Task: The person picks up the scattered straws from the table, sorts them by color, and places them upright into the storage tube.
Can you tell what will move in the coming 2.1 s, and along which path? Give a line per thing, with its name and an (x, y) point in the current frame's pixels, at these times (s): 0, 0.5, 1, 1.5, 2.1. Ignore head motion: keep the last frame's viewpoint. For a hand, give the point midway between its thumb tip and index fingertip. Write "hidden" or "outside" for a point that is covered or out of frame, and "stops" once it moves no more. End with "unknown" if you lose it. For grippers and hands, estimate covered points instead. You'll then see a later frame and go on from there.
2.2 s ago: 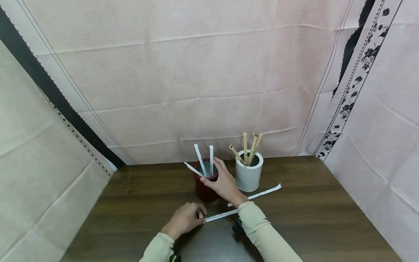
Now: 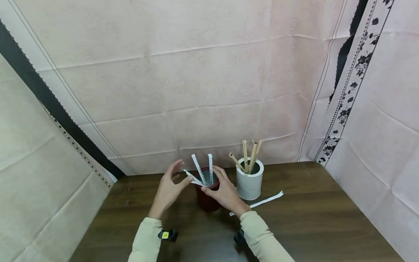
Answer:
white paper-wrapped straw: (259, 203) (259, 203) (255, 205) (242, 191) (205, 151)
left hand: (187, 169) (200, 178) stops
right hand: (204, 177) (207, 173) (248, 206) (241, 193) (202, 153)

